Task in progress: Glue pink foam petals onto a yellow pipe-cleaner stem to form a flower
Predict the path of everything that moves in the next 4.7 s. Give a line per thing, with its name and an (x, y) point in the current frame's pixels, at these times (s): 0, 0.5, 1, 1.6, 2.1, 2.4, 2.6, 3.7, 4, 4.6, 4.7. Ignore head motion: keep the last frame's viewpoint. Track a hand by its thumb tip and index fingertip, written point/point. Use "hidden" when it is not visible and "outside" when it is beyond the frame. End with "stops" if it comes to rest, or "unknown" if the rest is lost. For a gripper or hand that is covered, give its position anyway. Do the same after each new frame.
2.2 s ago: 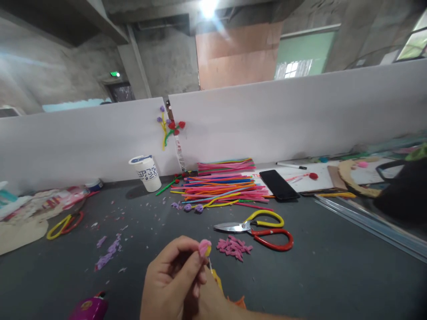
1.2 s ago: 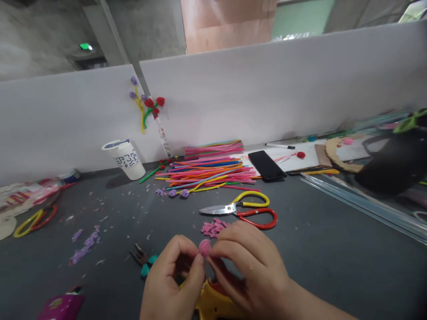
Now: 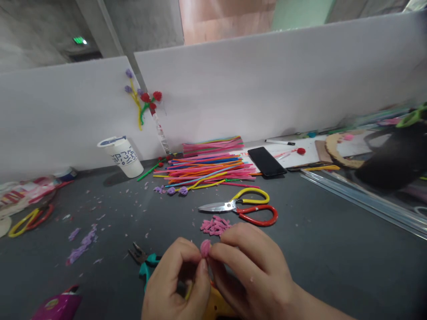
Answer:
pink flower on yellow pipe-cleaner stem: (206, 249) (204, 247) (207, 251) (208, 258) (207, 256) stops
right hand: (215, 259)/(208, 258) (220, 246)/(215, 247) (211, 253)/(215, 256) (210, 261)/(212, 265) (209, 260)/(209, 264) (207, 258)/(207, 265) (208, 258)/(208, 266) (207, 253)/(207, 262) (206, 254)/(208, 262) stops

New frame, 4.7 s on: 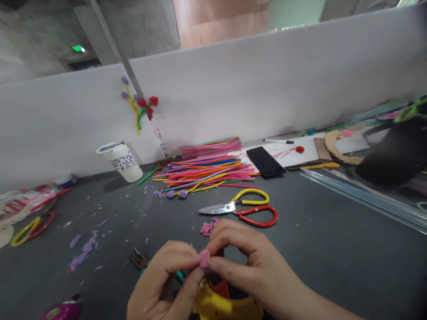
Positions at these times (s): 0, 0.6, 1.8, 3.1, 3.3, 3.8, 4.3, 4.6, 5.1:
pink flower on yellow pipe-cleaner stem: (204, 260) (203, 253) (169, 220) (190, 236) (190, 236) (191, 242) (193, 245) (193, 245) (186, 238)
left hand: (198, 269)/(204, 267) (205, 254)/(198, 253) (174, 223)/(180, 225) (206, 242)/(201, 264) (208, 247)/(203, 262) (204, 249)/(204, 262) (198, 253)/(202, 267) (196, 253)/(199, 267) (202, 251)/(198, 262)
right hand: (205, 260)/(207, 271) (208, 252)/(209, 259) (215, 270)/(214, 261) (202, 248)/(209, 250) (206, 249)/(206, 248) (209, 251)/(210, 259) (211, 250)/(211, 262) (210, 249)/(210, 259) (209, 247)/(205, 253)

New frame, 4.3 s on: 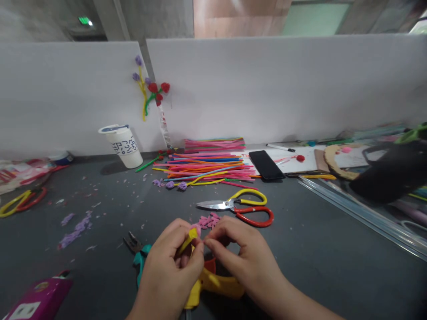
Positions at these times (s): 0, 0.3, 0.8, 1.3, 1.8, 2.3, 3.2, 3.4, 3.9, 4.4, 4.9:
pink flower on yellow pipe-cleaner stem: (193, 234) (193, 234) (187, 226) (188, 223) (192, 227) (187, 218) (182, 214) (173, 210) (169, 205) (177, 212) (178, 212)
yellow hot glue gun: (206, 283) (206, 283) (206, 283) (206, 283) (206, 283) (206, 283) (206, 283) (194, 274) (242, 222) (247, 241) (248, 241)
small pink petal: (203, 242) (203, 242) (205, 241) (207, 239) (210, 249) (211, 234) (203, 226) (190, 222) hidden hidden hidden
left hand: (197, 242)/(200, 255) (196, 242)/(197, 255) (202, 241)/(197, 251) (206, 242)/(204, 244) (216, 251)/(207, 257) (196, 233)/(203, 235) (191, 221)/(202, 232) (174, 213)/(189, 227) (169, 211)/(180, 225) (172, 222)/(182, 236) (173, 222)/(182, 236)
right hand: (211, 241)/(210, 252) (210, 239)/(209, 248) (211, 237)/(206, 242) (208, 236)/(215, 244) (210, 248)/(215, 252) (212, 228)/(216, 237) (213, 245)/(213, 248) (216, 295)/(206, 276) (221, 238)/(222, 240) (224, 254)/(207, 240) (225, 257)/(208, 234)

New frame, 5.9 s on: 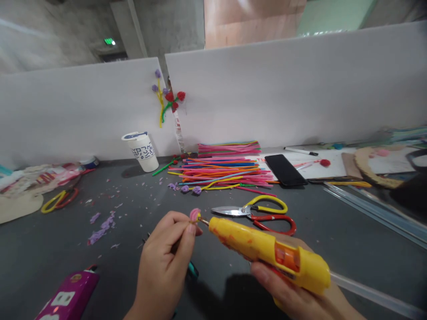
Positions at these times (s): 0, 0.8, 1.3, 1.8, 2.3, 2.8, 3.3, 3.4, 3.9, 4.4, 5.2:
pink flower on yellow pipe-cleaner stem: (195, 216) (211, 233) (230, 251) (230, 244) (228, 246) (230, 247) (231, 249) (231, 249) (230, 250) (230, 252) (229, 256)
yellow hot glue gun: (274, 254) (232, 303) stops
small pink petal: hidden (222, 245) (240, 249) (238, 250) (233, 247) (236, 249) (234, 250) (234, 250) (233, 252) (233, 253) hidden
left hand: (191, 227)/(203, 240) (210, 237)/(222, 259) (228, 252)/(239, 279) (223, 253)/(228, 266) (222, 257)/(230, 269) (222, 257)/(231, 258) (221, 259)/(236, 258) (221, 260)/(237, 260) (220, 260)/(233, 264) (218, 264)/(236, 263) (222, 261)/(239, 258)
right hand: (242, 260)/(227, 256) (230, 270)/(226, 269) (234, 250)/(242, 258) (239, 244)/(243, 253) (234, 242)/(238, 255) (244, 251)/(242, 256) (241, 259)/(236, 257) (241, 260)/(235, 258) (244, 266)/(238, 262) (245, 266)/(238, 267) (253, 259)/(251, 261)

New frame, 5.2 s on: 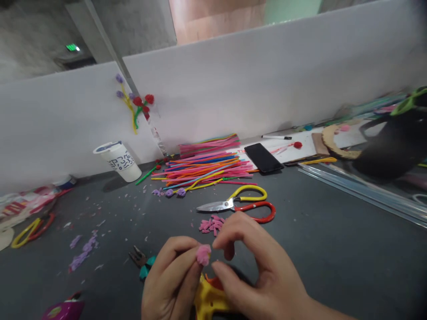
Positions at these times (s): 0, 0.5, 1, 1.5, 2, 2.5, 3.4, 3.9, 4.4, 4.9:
pink flower on yellow pipe-cleaner stem: (204, 255) (206, 255) (205, 256) (204, 256) (204, 257) (204, 257) (205, 256) (204, 254) (204, 253) (171, 219)
yellow hot glue gun: (210, 300) (210, 300) (210, 300) (210, 300) (210, 300) (210, 300) (210, 300) (210, 300) (210, 300) (200, 290)
left hand: (198, 262)/(213, 255) (196, 264)/(212, 258) (199, 265)/(213, 261) (199, 262)/(215, 263) (199, 262)/(214, 264) (199, 263)/(213, 260) (198, 263)/(213, 262) (199, 262)/(216, 259) (199, 263)/(214, 259) (176, 222)/(184, 228)
right hand: (222, 255)/(217, 258) (218, 261)/(208, 260) (218, 260)/(211, 260) (218, 263)/(211, 262) (217, 261)/(209, 262) (218, 261)/(210, 263) (221, 260)/(210, 261) (219, 257)/(209, 258) (219, 259)/(209, 260) (215, 299)/(216, 281)

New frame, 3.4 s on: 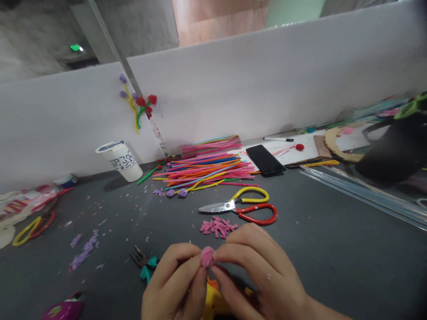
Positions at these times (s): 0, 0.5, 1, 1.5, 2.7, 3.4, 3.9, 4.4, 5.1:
pink flower on yellow pipe-cleaner stem: (207, 258) (207, 256) (207, 255) (174, 220) (185, 222) (181, 219) (177, 223) stops
yellow hot glue gun: (214, 303) (214, 303) (214, 303) (201, 292) (228, 215) (242, 210) (236, 243) stops
left hand: (201, 264)/(216, 263) (201, 264)/(218, 261) (201, 264)/(217, 261) (178, 223)/(186, 229) (184, 225)/(191, 233) (179, 224)/(188, 230) (176, 227)/(179, 242) stops
right hand: (224, 262)/(214, 263) (223, 259)/(213, 260) (222, 261)/(213, 261) (217, 301)/(217, 283) (224, 251)/(209, 222) (222, 221)/(220, 219) (213, 250)/(198, 231) unknown

